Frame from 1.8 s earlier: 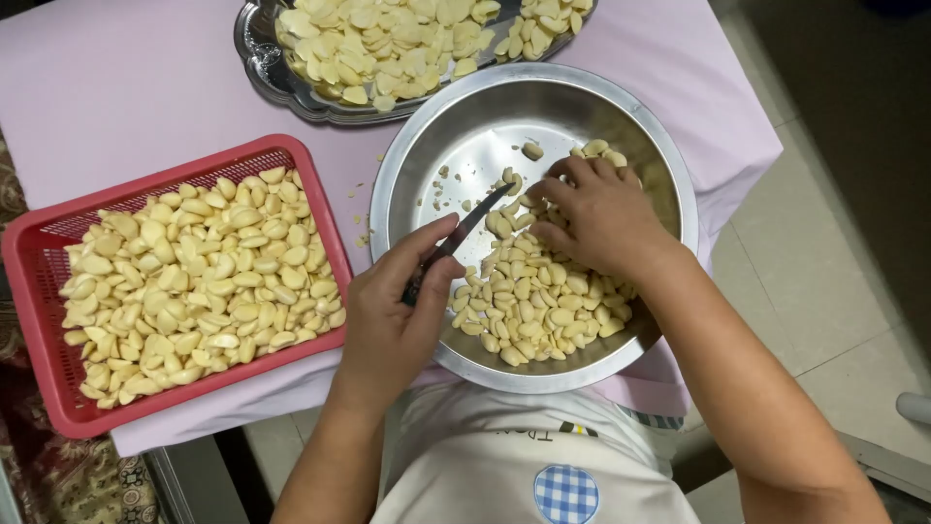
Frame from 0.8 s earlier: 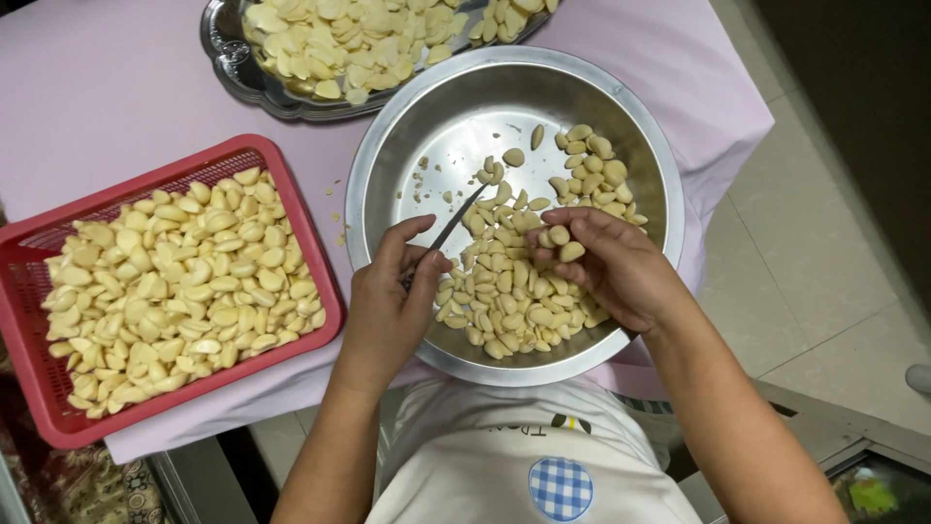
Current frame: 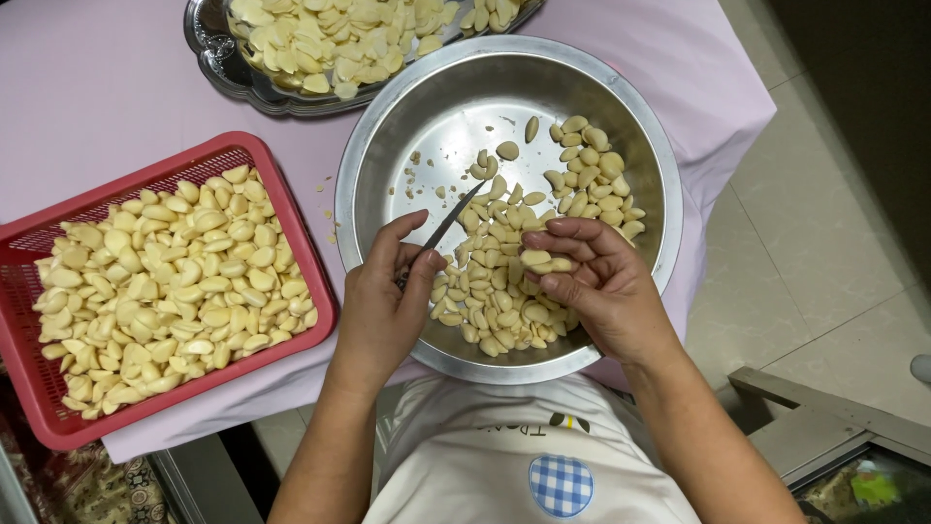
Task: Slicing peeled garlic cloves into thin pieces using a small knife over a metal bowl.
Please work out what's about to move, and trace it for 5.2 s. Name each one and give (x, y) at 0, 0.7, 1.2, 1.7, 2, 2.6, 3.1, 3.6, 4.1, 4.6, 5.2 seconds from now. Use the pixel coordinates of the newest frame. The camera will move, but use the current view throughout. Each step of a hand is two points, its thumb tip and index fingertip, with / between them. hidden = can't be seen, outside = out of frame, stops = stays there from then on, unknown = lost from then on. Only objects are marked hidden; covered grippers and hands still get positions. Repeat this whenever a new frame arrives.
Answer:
small paring knife: (435, 239) (432, 231) (436, 234) (434, 236) (433, 239) (464, 257) (512, 263) (470, 243) (461, 244) (468, 249) (482, 257)
few peeled garlic cloves: (547, 262) (212, 266) hidden hidden hidden hidden hidden hidden hidden hidden hidden
handful of peeled garlic cloves: hidden hidden hidden (537, 218) (565, 243) (542, 264) (536, 275) (543, 267) (532, 261) (526, 254) (534, 254)
left hand: (427, 257)/(426, 217) (426, 247)/(408, 214) (424, 256)/(421, 214) (425, 257)/(422, 212) (425, 257)/(422, 212) (460, 278)/(466, 229) (500, 280)/(522, 242) (459, 256)/(481, 219) (454, 261)/(471, 222) (459, 265)/(478, 227) (472, 273)/(492, 234)
right hand: (545, 286)/(554, 228) (228, 288)/(194, 193) (561, 199)/(568, 167) (538, 216)/(527, 203) (578, 205)/(537, 203) (544, 254)/(520, 219) (532, 257)/(514, 217) (578, 237)/(525, 207) (555, 286)/(525, 207) (532, 263)/(526, 206) (527, 263)/(532, 225)

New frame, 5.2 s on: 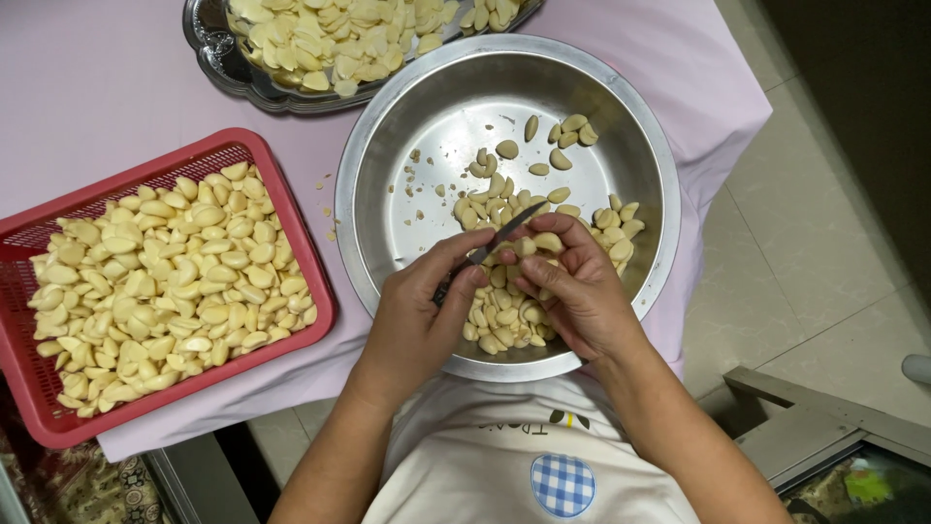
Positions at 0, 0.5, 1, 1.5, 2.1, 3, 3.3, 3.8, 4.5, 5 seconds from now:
small paring knife: (483, 253) (496, 269) (497, 266) (466, 240) (439, 222) (430, 230) (500, 251) (521, 260) (521, 257) (458, 228)
handful of peeled garlic cloves: (534, 252) (533, 270) (532, 271) (513, 272) (329, 236) hidden hidden hidden hidden hidden
few peeled garlic cloves: hidden hidden hidden hidden hidden (576, 223) (538, 232) (531, 230) (527, 235) (540, 243)
left hand: (474, 269)/(494, 230) (485, 282)/(502, 237) (485, 283)/(501, 246) (463, 259)/(470, 235) (428, 251)/(427, 230) (423, 247)/(436, 219) (489, 277)/(496, 230) (508, 279)/(519, 230) (511, 276)/(516, 236) (458, 251)/(458, 225)
right hand: (526, 260)/(532, 222) (526, 256)/(522, 230) (524, 257)/(518, 234) (516, 256)/(504, 233) (292, 238)/(274, 185) (577, 231)/(573, 208) (541, 226)/(534, 197) (537, 233)/(529, 205) (531, 244)/(525, 214) (546, 241)/(531, 215)

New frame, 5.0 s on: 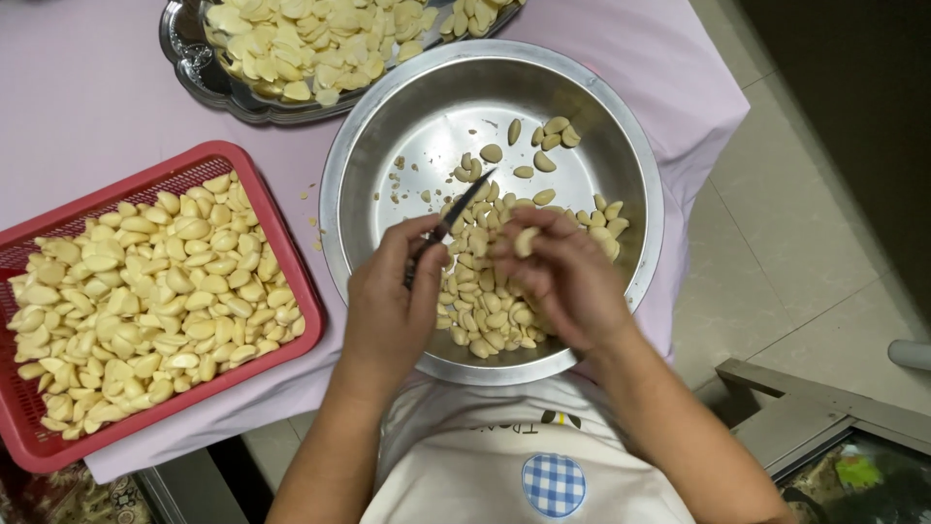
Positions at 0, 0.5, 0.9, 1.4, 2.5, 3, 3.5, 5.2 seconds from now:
small paring knife: (442, 229) (414, 216) (507, 266) (528, 269) (418, 198) (530, 262) (530, 266) (409, 215)
few peeled garlic cloves: (525, 242) (538, 246) (548, 250) (540, 251) hidden (550, 250) (558, 254) hidden
left hand: (443, 252)/(442, 226) (408, 236)/(413, 215) (499, 282)/(506, 242) (512, 288)/(524, 243) (417, 212)/(413, 197) (518, 280)/(521, 233) (518, 284)/(528, 235) (412, 221)/(400, 191)
right hand: (531, 239)/(515, 214) (563, 262)/(564, 243) (572, 232)/(542, 224) (543, 259)/(538, 234) (549, 272)/(529, 257) (534, 257)/(535, 228) (535, 260)/(546, 231) (208, 283)/(180, 213)

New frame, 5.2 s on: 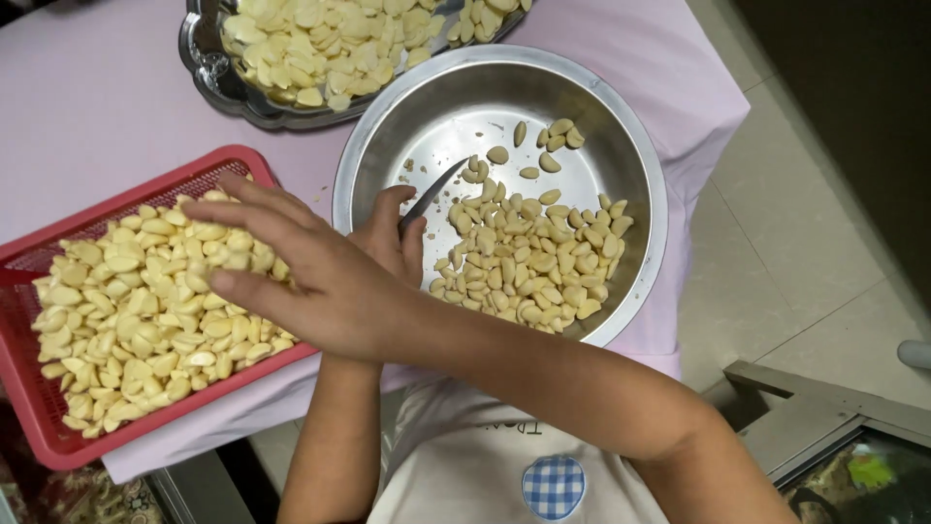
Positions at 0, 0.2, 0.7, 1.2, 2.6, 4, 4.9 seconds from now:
small paring knife: (415, 213) (412, 207) (438, 228) (504, 260) (403, 201) (451, 232) (455, 233)
few peeled garlic cloves: hidden hidden (511, 244) (521, 239) (515, 223) (564, 236) (559, 240)
left hand: (418, 219)/(405, 189) (410, 222)/(405, 211) (439, 243)/(441, 214) (495, 274)/(502, 230) (401, 219)/(395, 199) (447, 248)/(453, 217) (449, 250)/(452, 219)
right hand: (224, 272)/(197, 206) (420, 197)/(398, 185) (493, 254)/(501, 229) (520, 252)/(525, 226) (508, 233)/(511, 211) (565, 219)/(543, 224) (558, 229)/(541, 217)

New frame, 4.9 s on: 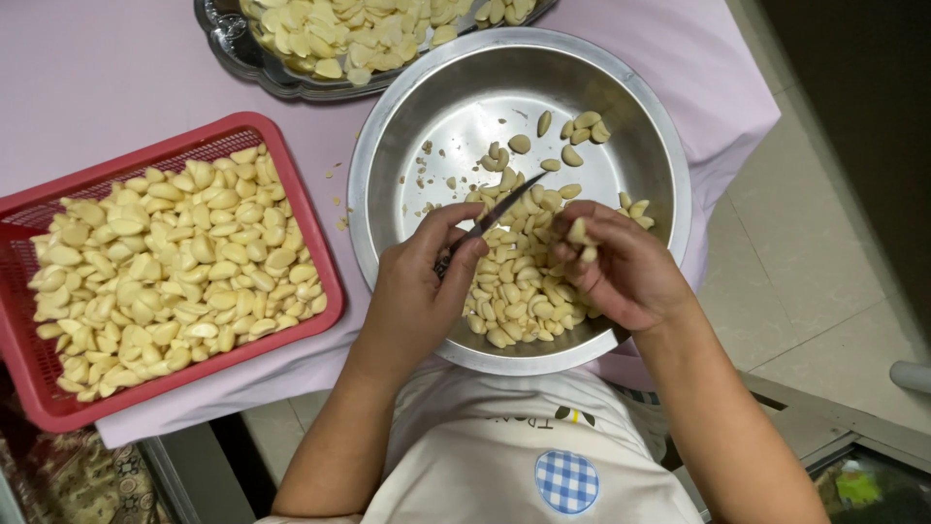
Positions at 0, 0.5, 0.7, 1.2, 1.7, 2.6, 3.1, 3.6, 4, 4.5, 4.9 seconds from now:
small paring knife: (482, 226) (471, 215) (462, 219) (452, 222) (451, 224) (488, 236) (556, 255) (565, 266) (563, 266) (510, 214) (464, 203)
few peeled garlic cloves: (582, 240) (246, 221) hidden hidden hidden hidden hidden hidden hidden hidden hidden
handful of peeled garlic cloves: hidden hidden hidden hidden (566, 245) (568, 257) (581, 259) (580, 259) (581, 261) (563, 261) (561, 262)
left hand: (475, 242)/(480, 210) (445, 254)/(445, 245) (456, 238)/(450, 221) (452, 243)/(448, 204) (448, 242)/(448, 206) (483, 255)/(490, 217) (543, 270)/(555, 230) (547, 283)/(566, 245) (547, 282)/(561, 250) (503, 236)/(507, 213) (465, 214)/(467, 190)
right hand: (582, 228)/(566, 215) (278, 130)/(241, 116) (392, 142)/(350, 106) (528, 309)/(514, 249) (578, 219)/(549, 203) (572, 260)/(550, 216) (565, 257)/(559, 237) (568, 257)/(567, 240) (565, 259)/(568, 244) (579, 238)/(556, 225) (600, 257)/(569, 216)

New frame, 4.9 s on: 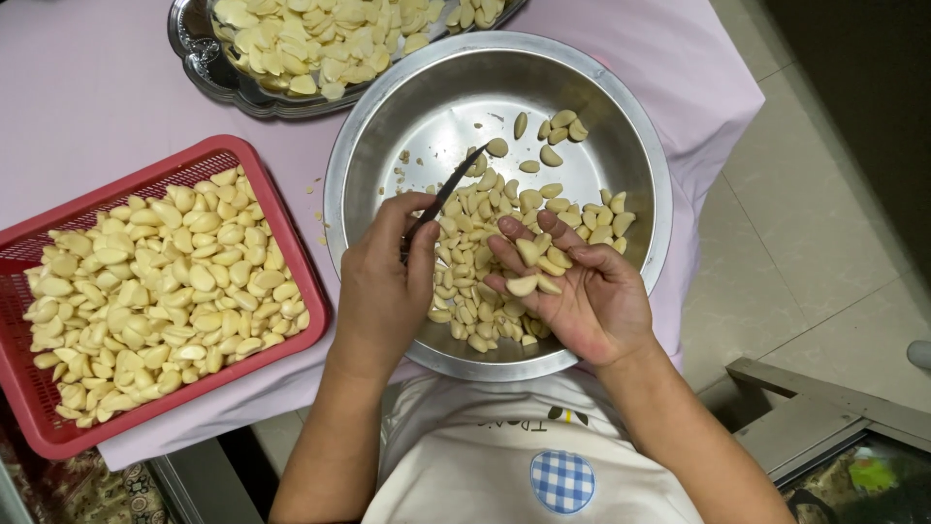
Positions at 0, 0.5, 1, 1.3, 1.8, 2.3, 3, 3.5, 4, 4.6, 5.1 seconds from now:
small paring knife: (431, 213) (510, 245) (496, 238) (495, 232) (524, 260) (507, 253) (413, 203) (422, 227) (425, 216) (459, 227) (474, 234)
handful of peeled garlic cloves: (537, 265) (539, 262) (531, 264) (525, 272) (549, 259) (543, 262) (503, 256) hidden hidden hidden hidden
left hand: (432, 224)/(433, 200) (522, 280)/(506, 218) (503, 253)/(503, 207) (499, 250)/(498, 206) (517, 277)/(518, 230) (502, 271)/(506, 228) (416, 221)/(408, 198) (427, 235)/(415, 211) (423, 231)/(419, 204) (454, 240)/(462, 211) (469, 251)/(477, 215)
right hand: (576, 258)/(542, 218) (588, 245)/(555, 217) (573, 244)/(534, 208) (529, 270)/(520, 232) (538, 247)/(536, 226) (524, 248)/(528, 228) (538, 233)/(495, 208) (168, 243)/(162, 179) (527, 231)/(528, 197) (560, 237)/(537, 211) (574, 237)/(547, 207)

